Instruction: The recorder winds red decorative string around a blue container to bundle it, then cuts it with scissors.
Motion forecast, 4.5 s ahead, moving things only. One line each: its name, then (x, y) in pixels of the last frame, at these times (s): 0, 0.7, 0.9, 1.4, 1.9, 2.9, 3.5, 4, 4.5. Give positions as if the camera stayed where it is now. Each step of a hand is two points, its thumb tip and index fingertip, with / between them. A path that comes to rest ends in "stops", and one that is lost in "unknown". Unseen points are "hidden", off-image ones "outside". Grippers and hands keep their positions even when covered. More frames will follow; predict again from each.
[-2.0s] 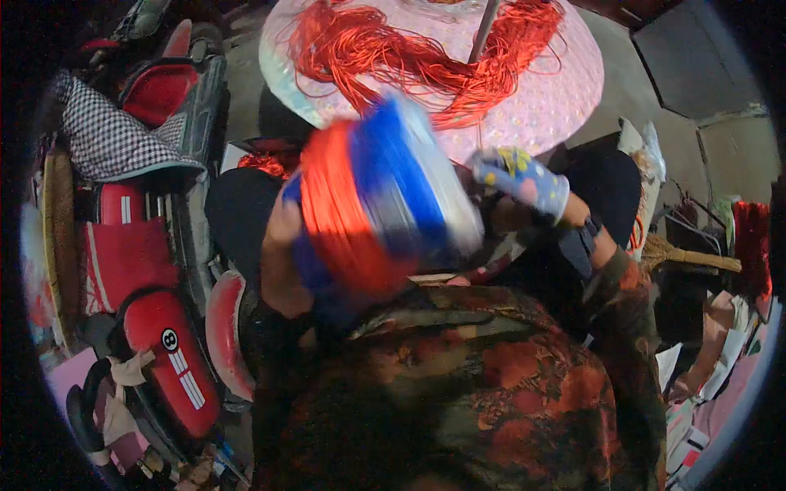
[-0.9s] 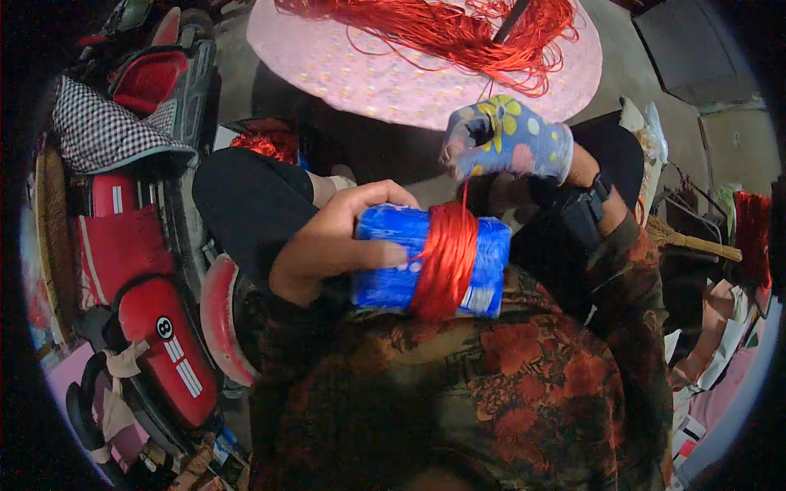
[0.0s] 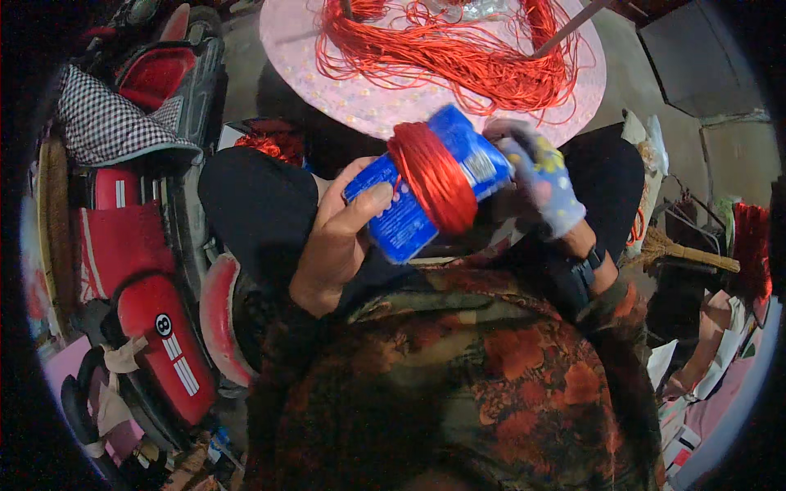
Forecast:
blue plastic package: (427, 183) (463, 275) (465, 279) (461, 283) (459, 283) (461, 291) (462, 291) (461, 285) (450, 237)
wound bundle of red string: (432, 177) (466, 255) (468, 256) (461, 258) (459, 250) (460, 241) (459, 230) (454, 204) (506, 165)
large loose skein of red string: (448, 59) (422, 60) stops
left hand: (389, 186)/(400, 165) (435, 281)/(437, 205) (435, 268)/(440, 208) (434, 280)/(440, 208) (432, 287)/(441, 190) (430, 266)/(438, 195) (431, 265)/(447, 193) (433, 214)/(454, 181) (447, 242)/(445, 190)
right hand: (494, 157)/(488, 132) (496, 284)/(490, 201) (501, 299)/(490, 212) (492, 299)/(486, 201) (484, 296)/(477, 205) (493, 285)/(483, 204) (482, 271)/(471, 195) (488, 214)/(457, 180) (530, 166)/(521, 131)

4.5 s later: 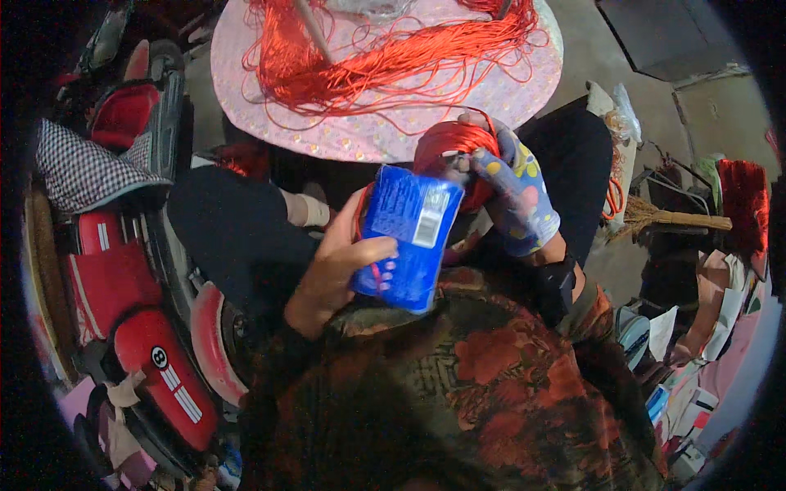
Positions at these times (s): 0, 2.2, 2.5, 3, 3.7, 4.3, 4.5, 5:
blue plastic package: (407, 239) (319, 325) stops
wound bundle of red string: (452, 157) (376, 213) (376, 196) (394, 206) (390, 191) (388, 188) (386, 184) (369, 178)
thin rubber band: hidden hidden hidden hidden hidden hidden (629, 198) (468, 166)
left hand: (396, 246)/(396, 192) (415, 239)/(403, 131) (425, 211)/(396, 126) (412, 240)/(419, 208) (423, 204)/(409, 199) (426, 194)/(419, 203) (428, 186)/(417, 197) (416, 181)/(415, 171)
right hand: (476, 155)/(465, 120) (400, 211)/(398, 192) (383, 210)/(386, 191) (417, 209)/(413, 189) (618, 193)/(619, 194) (618, 191)/(619, 190) (641, 188)/(635, 183) (504, 170)/(499, 169)

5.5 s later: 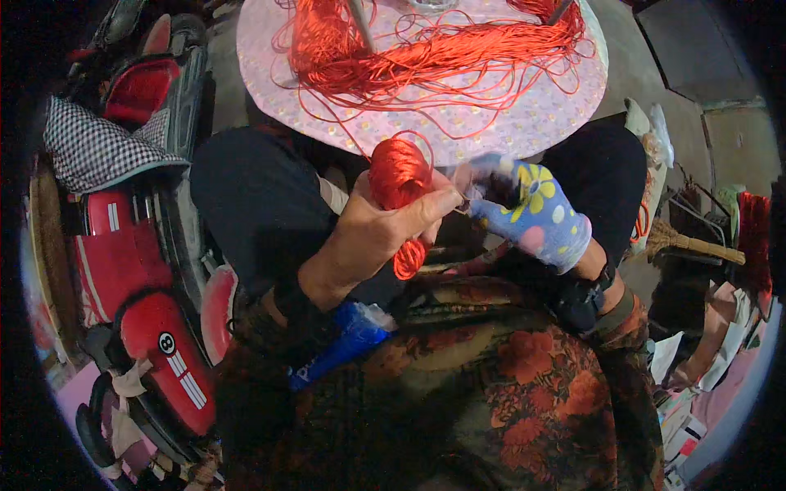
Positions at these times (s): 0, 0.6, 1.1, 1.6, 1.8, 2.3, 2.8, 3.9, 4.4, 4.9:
wound bundle of red string: (402, 193) (430, 195) (420, 189) (441, 197) (456, 233) (412, 181) (416, 187) (414, 176) (425, 179) (436, 215)
thin rubber band: (464, 204) (498, 181) (465, 195) (485, 210) (453, 204) (452, 187) (461, 188) (448, 186) (475, 184) (471, 184)
left hand: (451, 198)/(446, 201) (470, 213)/(453, 222) (449, 200)/(439, 211) (469, 219)/(454, 216) (448, 241)/(450, 213) (441, 173)/(437, 183) (440, 159)/(447, 179) (434, 159)/(433, 172) (448, 164)/(458, 181) (460, 195)/(452, 187)
right hand: (475, 203)/(472, 195) (494, 222)/(488, 156) (468, 225)/(473, 200) (492, 185)/(489, 187) (467, 191)/(469, 183) (473, 208)/(468, 193) (500, 169)/(487, 169) (473, 213)/(470, 195) (503, 144)/(495, 146) (483, 206)/(472, 153)

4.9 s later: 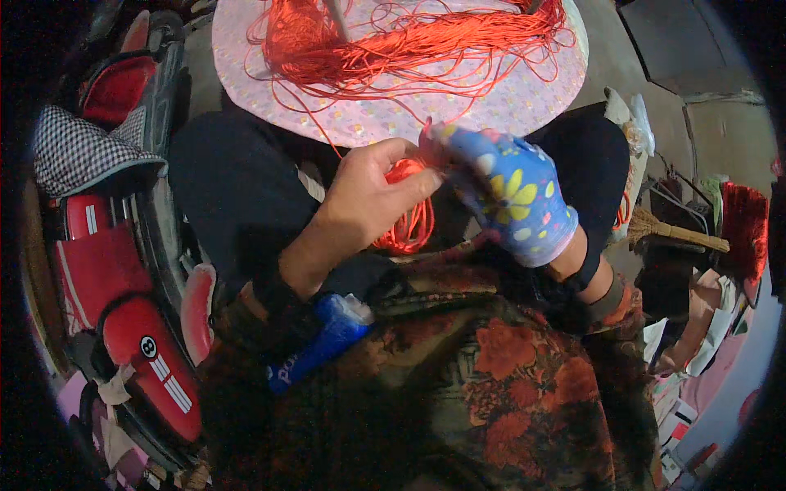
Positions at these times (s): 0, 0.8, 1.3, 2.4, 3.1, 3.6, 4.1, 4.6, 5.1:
wound bundle of red string: (409, 203) (423, 194) (405, 189) (330, 159) (266, 211) (272, 192) (300, 200) (320, 209) (346, 208)
orange-handled scissors: (621, 209) (621, 209) hidden (654, 206) (440, 217) (394, 193) (403, 188) (436, 199) (577, 148)
thin rubber band: (445, 170) (438, 172) (407, 159) hidden hidden hidden hidden hidden hidden
left hand: (433, 181)/(426, 174) (435, 200)/(427, 159) (402, 171)/(406, 157) (290, 131)/(324, 111) (241, 172)/(248, 192) (245, 154)/(261, 165) (273, 147)/(293, 170) (350, 173)/(343, 176) (374, 191)/(347, 202)
right hand: (458, 193)/(445, 138) (468, 125)/(444, 94) (634, 172)/(632, 162) (648, 199)/(658, 197) (480, 249)/(446, 234) (437, 244)/(391, 215) (436, 242)/(399, 190) (468, 234)/(414, 236) (535, 190)/(509, 176)

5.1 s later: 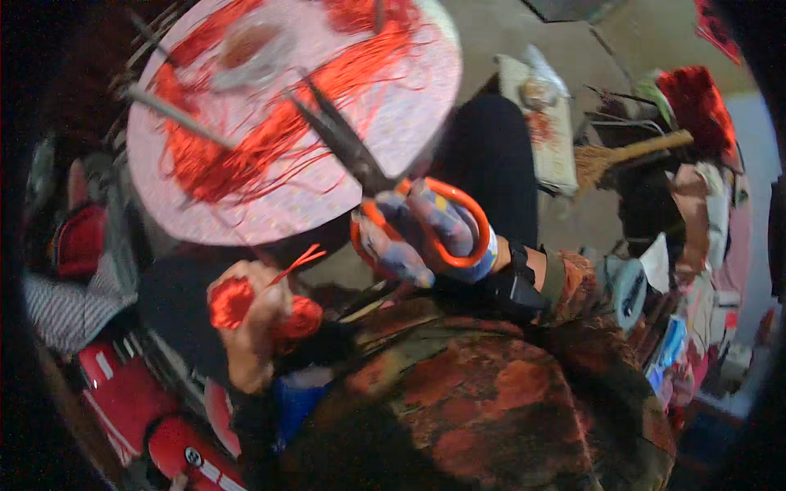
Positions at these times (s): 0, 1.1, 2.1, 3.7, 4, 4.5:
wound bundle of red string: (262, 309) (272, 292) (272, 294) (174, 335) stops
orange-handled scissors: (383, 190) (558, 153) (549, 161) hidden hidden hidden
large loose skein of red string: (282, 117) (282, 117) (282, 117) (301, 109) stops
left hand: (276, 288)/(263, 302) (288, 266)/(276, 277) (285, 264)/(275, 274) (173, 349)/(159, 338) (189, 435)/(156, 388) (273, 442)/(250, 426)
right hand: (420, 217)/(391, 216) (558, 167)/(566, 155) (553, 160)/(552, 150) (296, 296)/(299, 292) (263, 411)/(242, 388) (319, 395)/(298, 396)

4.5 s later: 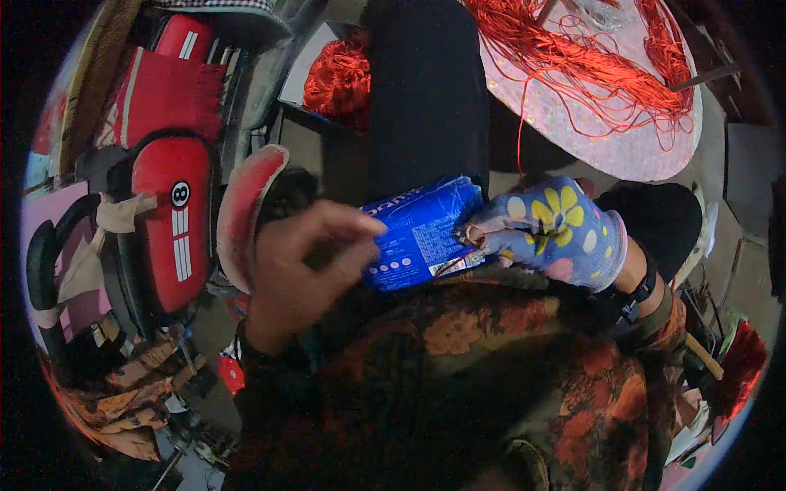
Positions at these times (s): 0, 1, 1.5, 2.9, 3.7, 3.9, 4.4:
blue plastic package: (422, 234) (416, 230) (418, 230) (491, 228) (415, 87) (435, 87) (447, 140)
large loose skein of red string: (583, 64) (592, 71) (592, 68) (616, 62) (602, 54) (605, 50) (621, 56)
left hand: (368, 254)/(370, 215) (414, 265)/(358, 176) (419, 267)/(387, 188) (499, 226)/(486, 190) (403, 112)/(439, 89) (448, 105)/(433, 75) (399, 126)/(446, 90)
right hand: (500, 255)/(475, 237) (493, 243)/(486, 232) (508, 226)/(505, 207) (572, 251)/(545, 202) (585, 171)/(579, 167) (562, 219)/(558, 210) (584, 157)/(579, 148)

